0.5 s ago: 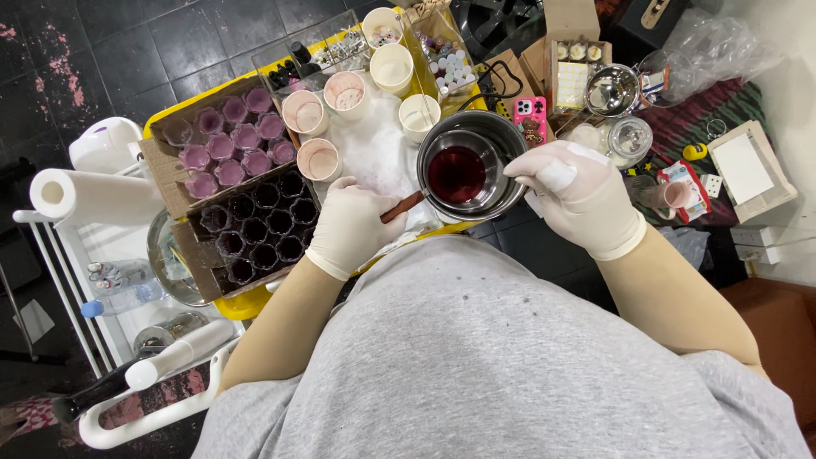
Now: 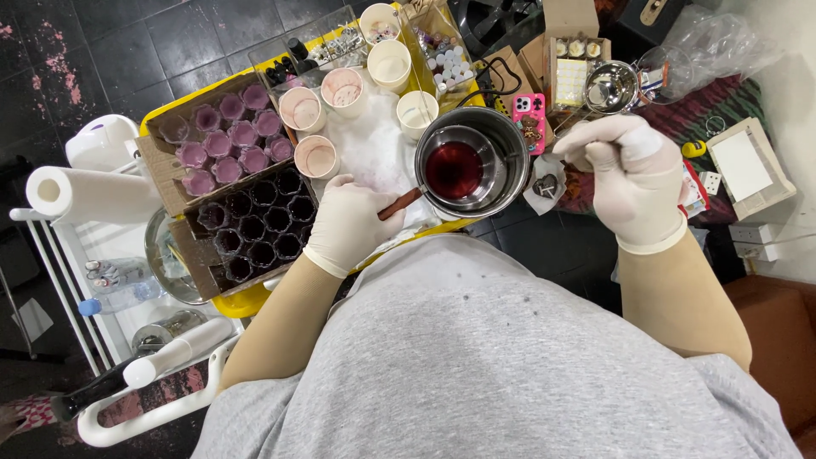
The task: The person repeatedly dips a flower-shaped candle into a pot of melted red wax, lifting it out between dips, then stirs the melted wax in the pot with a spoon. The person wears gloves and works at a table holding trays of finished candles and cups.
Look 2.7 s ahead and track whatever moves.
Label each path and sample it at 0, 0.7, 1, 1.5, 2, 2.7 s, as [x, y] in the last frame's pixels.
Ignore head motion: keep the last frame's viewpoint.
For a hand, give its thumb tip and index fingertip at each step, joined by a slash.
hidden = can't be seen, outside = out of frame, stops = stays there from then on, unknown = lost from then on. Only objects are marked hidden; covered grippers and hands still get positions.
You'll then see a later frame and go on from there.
long metal spoon: [541, 156] [545, 160] [542, 144] [538, 189] [504, 195] [522, 158]
right hand: [583, 142]/[574, 150] [620, 147]/[603, 148] [619, 146]/[605, 143] [550, 182]/[539, 178] [515, 187]/[510, 180] [585, 136]/[569, 133]

